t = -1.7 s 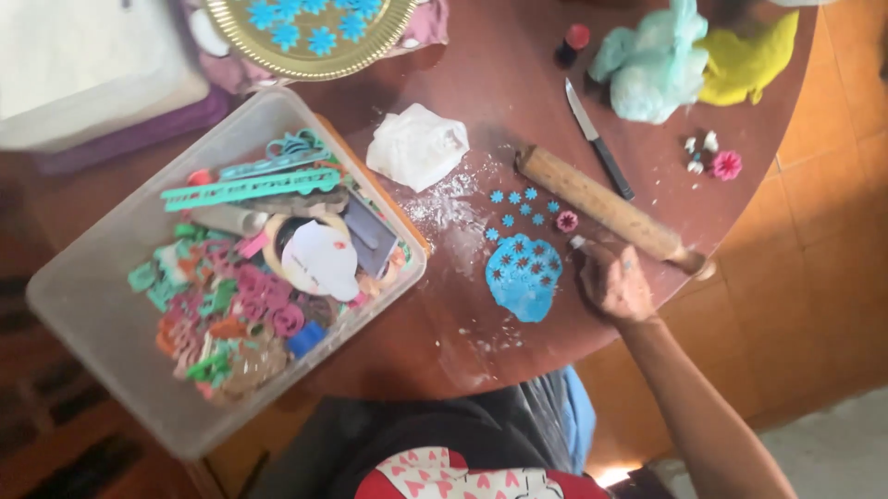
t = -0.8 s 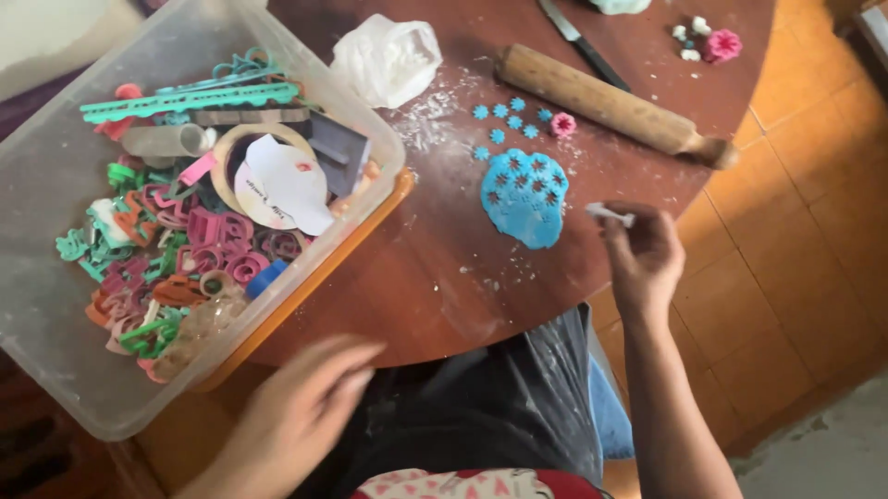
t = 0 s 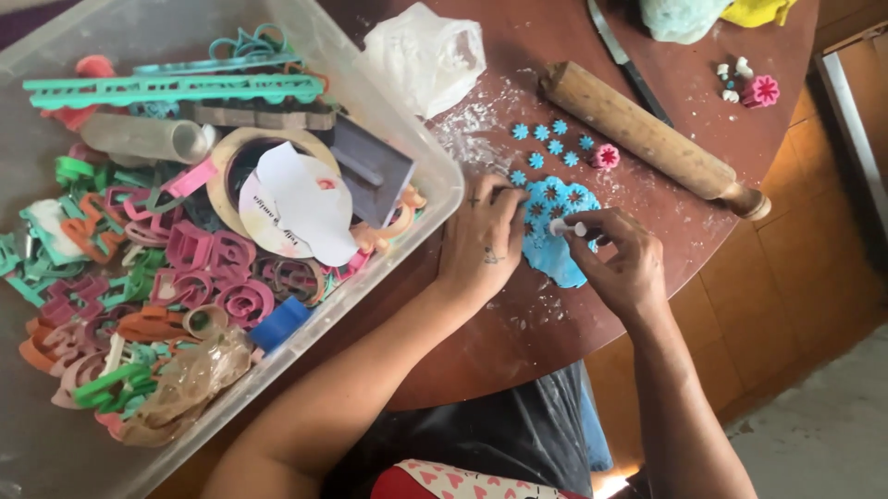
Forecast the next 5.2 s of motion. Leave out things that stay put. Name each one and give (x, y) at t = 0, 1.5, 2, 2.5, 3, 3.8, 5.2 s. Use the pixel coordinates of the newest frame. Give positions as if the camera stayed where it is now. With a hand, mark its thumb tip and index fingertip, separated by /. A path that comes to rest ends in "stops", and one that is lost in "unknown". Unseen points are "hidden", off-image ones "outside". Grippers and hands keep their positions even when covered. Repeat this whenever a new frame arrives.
small white plunger cutter: (568, 229) (565, 229) (559, 235) (556, 234) (551, 233) (570, 218) (536, 187)
left hand: (517, 209)/(522, 202) (506, 208)/(513, 195) (505, 206)/(513, 192) (505, 205)/(511, 192) (506, 208)/(514, 193) (568, 226)/(570, 200) (511, 168)/(525, 154)
right hand: (568, 233)/(567, 219) (553, 236)/(561, 225) (545, 234)/(550, 224) (545, 231)/(548, 223) (541, 230)/(542, 222) (591, 221)/(574, 210) (537, 202)/(538, 169)

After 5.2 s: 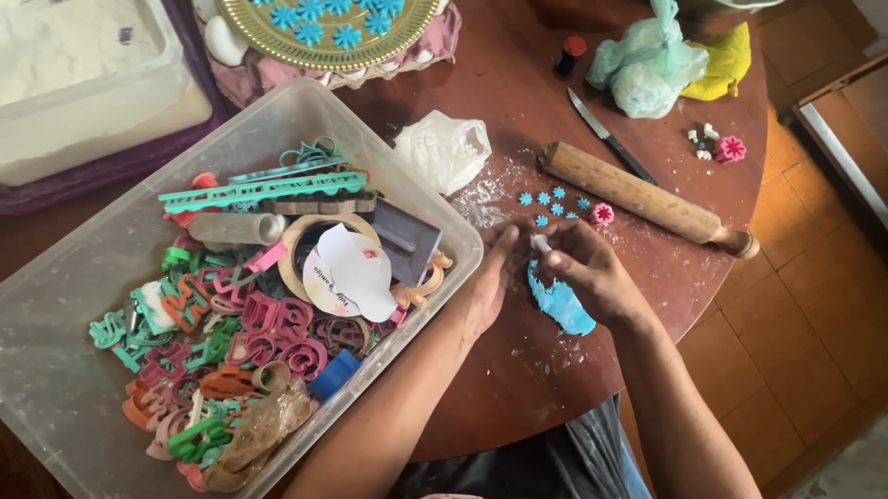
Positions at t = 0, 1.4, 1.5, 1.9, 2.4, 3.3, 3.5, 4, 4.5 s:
small white plunger cutter: (541, 245) (624, 300) (621, 292) (621, 304) (585, 287) (567, 284) (569, 288) (577, 277) (567, 287)
left hand: (519, 232)/(529, 219) (523, 253)/(526, 248) (524, 258)/(524, 249) (527, 250)/(525, 251) (520, 248)/(520, 243) (524, 251)/(527, 243) (528, 253)/(531, 247) (572, 283)/(572, 258) (561, 275)/(566, 274)
right hand: (543, 258)/(541, 230) (649, 305)/(636, 292) (641, 303)/(637, 298) (611, 307)/(625, 294) (580, 288)/(584, 274) (562, 290)/(556, 284) (567, 288)/(564, 279) (594, 280)/(590, 274) (561, 317)/(575, 255)

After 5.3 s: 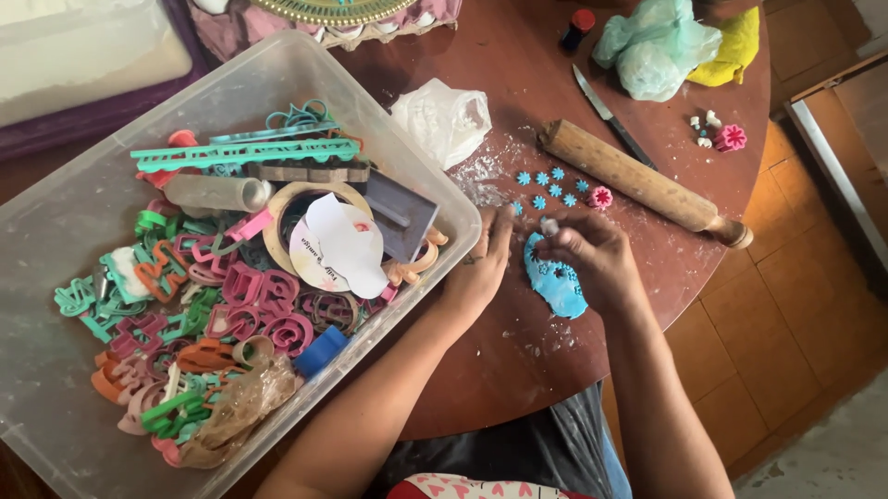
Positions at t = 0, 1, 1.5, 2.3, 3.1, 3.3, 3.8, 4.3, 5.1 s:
small white plunger cutter: (549, 229) (541, 218) (546, 222) (561, 230) (585, 226) (605, 242) (561, 283) (547, 278) (572, 271)
left hand: (521, 224)/(511, 219) (520, 221)/(519, 222) (517, 218)/(517, 212) (536, 225)/(543, 215) (528, 220)/(527, 208) (530, 235)/(535, 222) (520, 240)/(532, 230) (522, 234)/(536, 221) (527, 233)/(538, 223)
right hand: (551, 235)/(549, 218) (554, 221)/(549, 217) (566, 213)/(560, 216) (595, 223)/(573, 220) (614, 225)/(597, 220) (596, 248)/(598, 240) (550, 289)/(560, 269) (539, 283)/(539, 266) (562, 272)/(566, 255)

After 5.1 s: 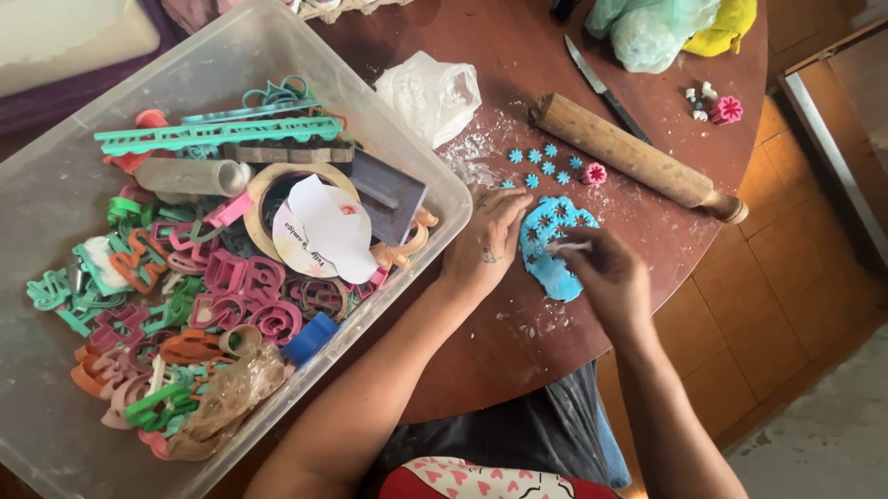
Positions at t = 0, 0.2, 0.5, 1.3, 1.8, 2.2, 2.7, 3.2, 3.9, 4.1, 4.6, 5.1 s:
small white plunger cutter: (569, 247) (587, 232) (542, 210) (535, 197) (569, 194) (558, 264) (554, 265) (558, 247) (563, 221) (564, 214) (538, 214) (535, 211)
left hand: (522, 209)/(534, 199) (550, 225)/(554, 207) (545, 216)/(537, 183) (515, 194)/(526, 183) (502, 188)/(512, 168) (515, 197)/(520, 176) (518, 198)/(521, 175) (519, 200)/(521, 177) (527, 204)/(533, 192) (540, 214)/(543, 200) (535, 206)/(538, 197) (529, 207)/(535, 202)
right hand: (559, 248)/(563, 231) (579, 228)/(581, 223) (544, 228)/(549, 217) (535, 200)/(536, 182) (592, 187)/(567, 186) (565, 269)/(557, 253) (548, 267)/(542, 256) (544, 265)/(545, 264) (571, 233)/(577, 214) (564, 216)/(563, 200) (531, 246)/(550, 204) (530, 226)/(544, 202)

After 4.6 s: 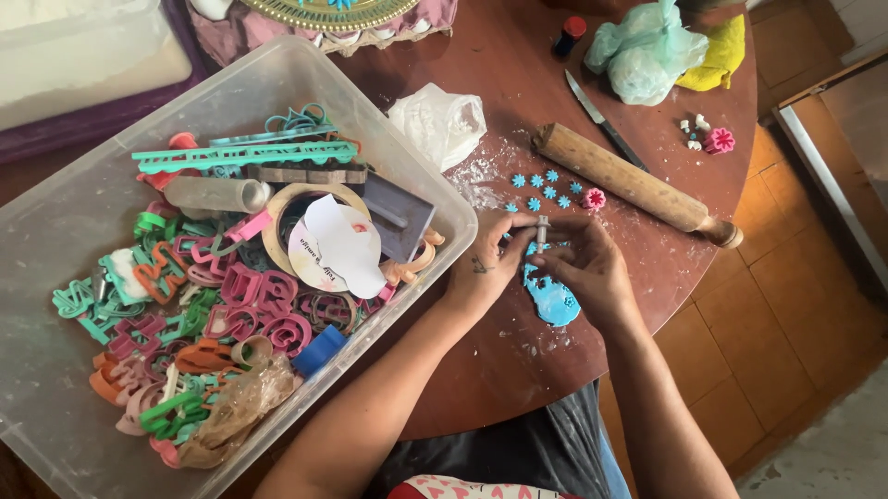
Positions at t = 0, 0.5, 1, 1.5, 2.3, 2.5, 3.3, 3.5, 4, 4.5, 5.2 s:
small white plunger cutter: (541, 236) (538, 233) (591, 274) (570, 296) (592, 287) (599, 265) (615, 270) (616, 270) (621, 268) (626, 268) (591, 298)
tiny blue fondant flower: hidden hidden hidden hidden hidden hidden hidden hidden hidden (563, 236) (534, 217)
left hand: (539, 228)/(541, 220) (532, 229)/(539, 225) (520, 223)/(531, 205) (525, 224)/(536, 208) (537, 233)/(548, 220) (554, 246)/(562, 239) (545, 287)/(543, 285) (547, 287)/(543, 282) (548, 281)/(545, 279) (546, 240)/(549, 230) (501, 232)/(507, 226)
right hand: (535, 266)/(553, 227) (534, 247)/(548, 225) (590, 282)/(596, 264) (557, 297)/(550, 282) (580, 287)/(580, 274) (592, 267)/(591, 257) (612, 267)/(611, 255) (613, 268)/(612, 256) (620, 270)/(618, 256) (642, 277)/(631, 259) (577, 303)/(585, 289)

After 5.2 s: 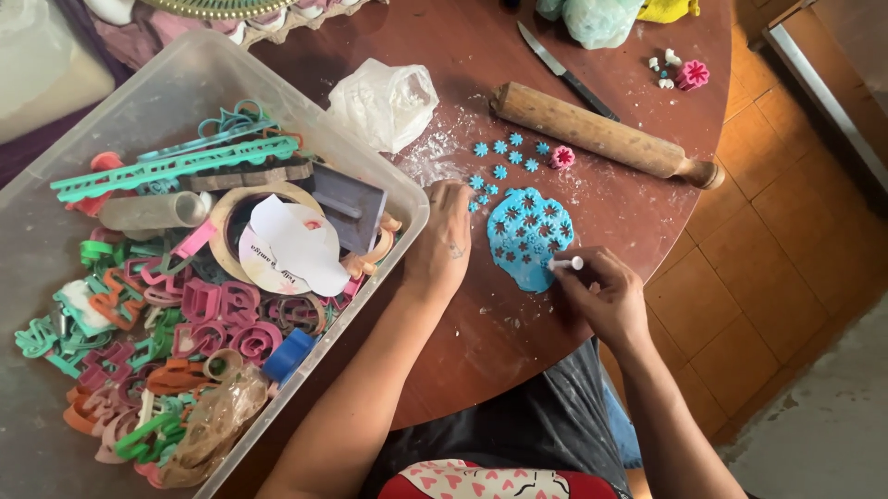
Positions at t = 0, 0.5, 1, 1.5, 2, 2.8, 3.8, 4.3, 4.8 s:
small white plunger cutter: (565, 263) (555, 263) (550, 265) (552, 262) (571, 218) (521, 186) (556, 258) (548, 255) (544, 258)
left hand: (465, 208)/(469, 201) (459, 211)/(462, 201) (484, 214)/(491, 203) (529, 270)/(518, 265) (528, 242)/(523, 239) (466, 193)/(479, 167) (514, 247)/(510, 244) stops
right hand: (551, 270)/(558, 254) (548, 273)/(548, 253) (545, 274)/(540, 257) (541, 270)/(546, 255) (565, 226)/(561, 211) (538, 173)/(523, 176) (546, 266)/(543, 243) (537, 261)/(538, 243) (538, 269)/(536, 250)

